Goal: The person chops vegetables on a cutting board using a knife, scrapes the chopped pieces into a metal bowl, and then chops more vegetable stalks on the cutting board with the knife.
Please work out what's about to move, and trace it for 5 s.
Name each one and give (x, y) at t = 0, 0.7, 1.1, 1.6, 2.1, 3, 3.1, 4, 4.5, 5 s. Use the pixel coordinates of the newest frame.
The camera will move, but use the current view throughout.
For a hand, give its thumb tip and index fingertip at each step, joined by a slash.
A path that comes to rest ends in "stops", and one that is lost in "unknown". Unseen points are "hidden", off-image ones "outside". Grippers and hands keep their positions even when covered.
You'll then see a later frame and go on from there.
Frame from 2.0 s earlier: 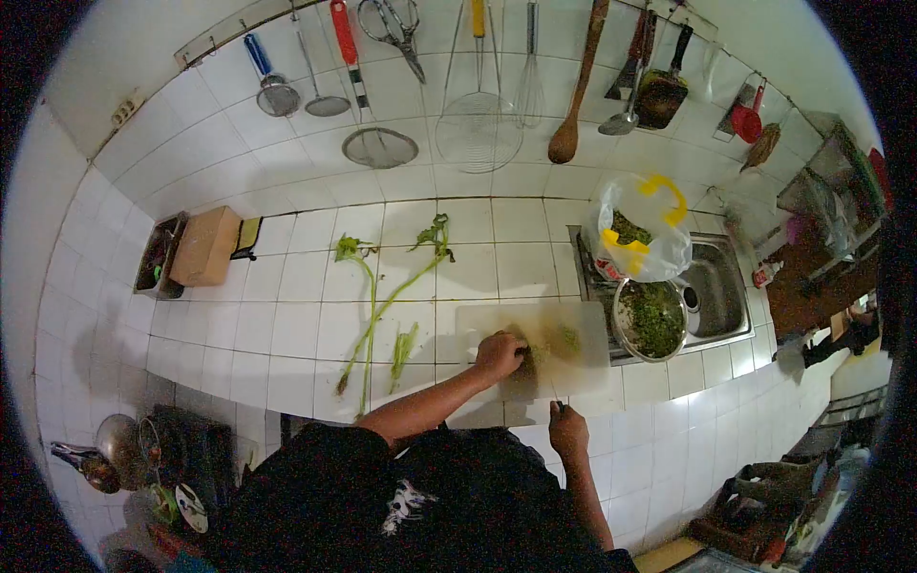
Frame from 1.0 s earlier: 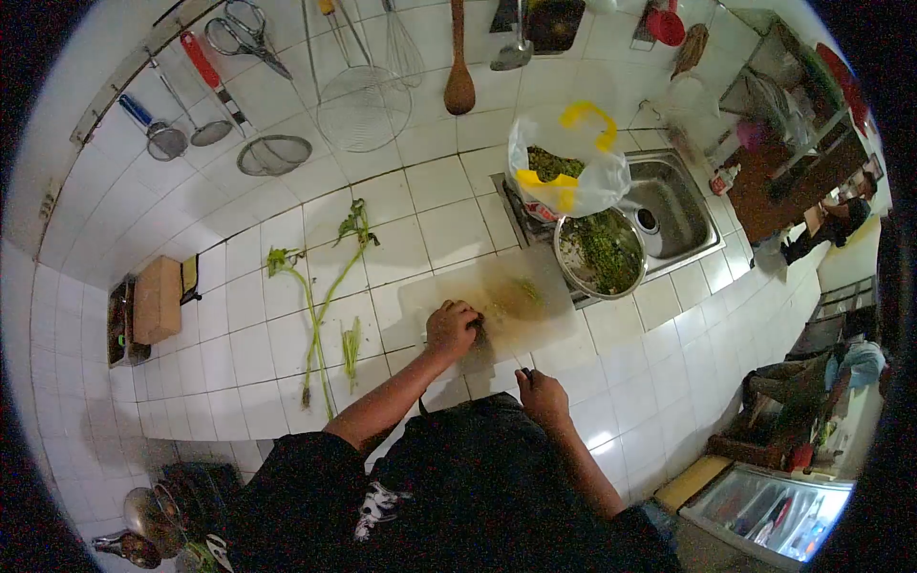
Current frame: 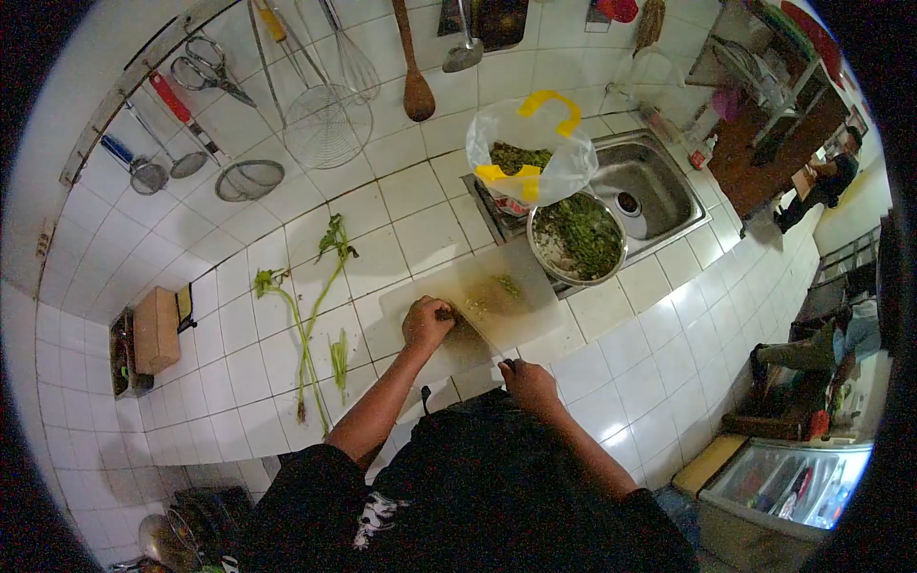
right hand: (503, 365)/(515, 374) (504, 354)/(517, 363) (501, 358)/(513, 369) (504, 363)/(515, 371) (502, 356)/(514, 364) (502, 348)/(515, 359) (501, 354)/(514, 365) (499, 346)/(513, 355) (499, 357)/(511, 368) (498, 349)/(512, 359)

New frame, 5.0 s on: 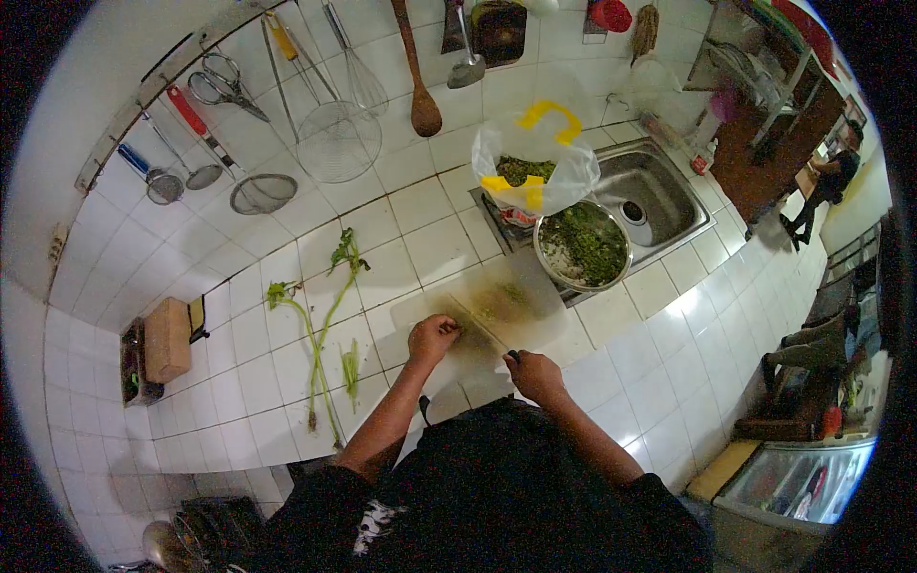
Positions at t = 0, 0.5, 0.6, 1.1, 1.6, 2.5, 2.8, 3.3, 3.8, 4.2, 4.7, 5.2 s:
kitchen knife with black handle: (493, 337) (490, 336) (489, 339) (492, 335) (489, 340) (483, 361) (479, 364) (482, 367) (481, 368) (489, 361) stops
right hand: (507, 356)/(521, 366) (504, 357)/(518, 365) (503, 357)/(517, 364) (505, 353)/(518, 362) (502, 361)/(514, 368) (498, 375)/(513, 385) (490, 380)/(506, 387) (494, 386)/(510, 394) (493, 387)/(509, 398) (505, 376)/(517, 386) (506, 382)/(517, 390) (510, 382)/(521, 391)

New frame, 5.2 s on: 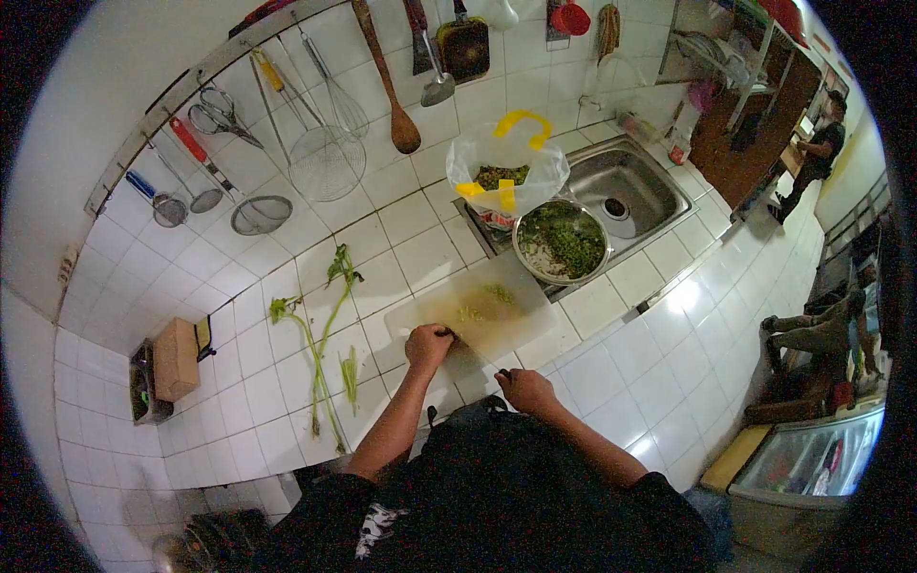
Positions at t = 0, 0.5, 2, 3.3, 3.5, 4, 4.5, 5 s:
kitchen knife with black handle: (480, 358) (472, 346) (515, 315) (509, 339) (480, 356) (483, 342) (469, 354) (466, 346)
pile of chopped celery pieces: (468, 312) (468, 312) (498, 295) (486, 308) stops
short celery stalk: (350, 375) (350, 375) (350, 375) (350, 375) (350, 375) (350, 375) (347, 363) (343, 358)
left hand: (446, 334)/(443, 328) (449, 336)/(445, 329) (455, 353)/(445, 343) (440, 360)/(429, 351) (434, 364)/(423, 355) (397, 368)/(389, 358) (353, 360)/(345, 355) (346, 353)/(342, 354)
right hand: (498, 374)/(511, 384) (485, 361)/(499, 370) (526, 333)/(537, 346) (517, 356)/(530, 369) (496, 370)/(514, 380) (497, 375)/(503, 374) (481, 380)/(495, 392) (480, 374)/(493, 384)

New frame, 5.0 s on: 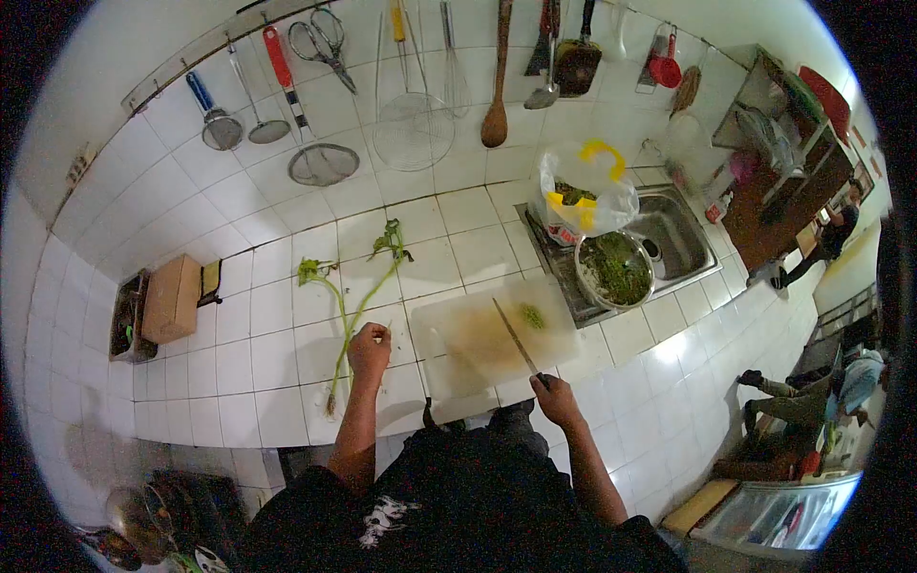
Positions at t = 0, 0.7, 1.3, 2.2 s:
kitchen knife with black handle: (521, 348) (533, 362) stops
short celery stalk: (381, 337) (496, 334) (495, 335) (473, 341)
left hand: (387, 332)/(382, 332) (500, 336)/(498, 327) (488, 340)/(487, 331) (468, 348)/(464, 341)

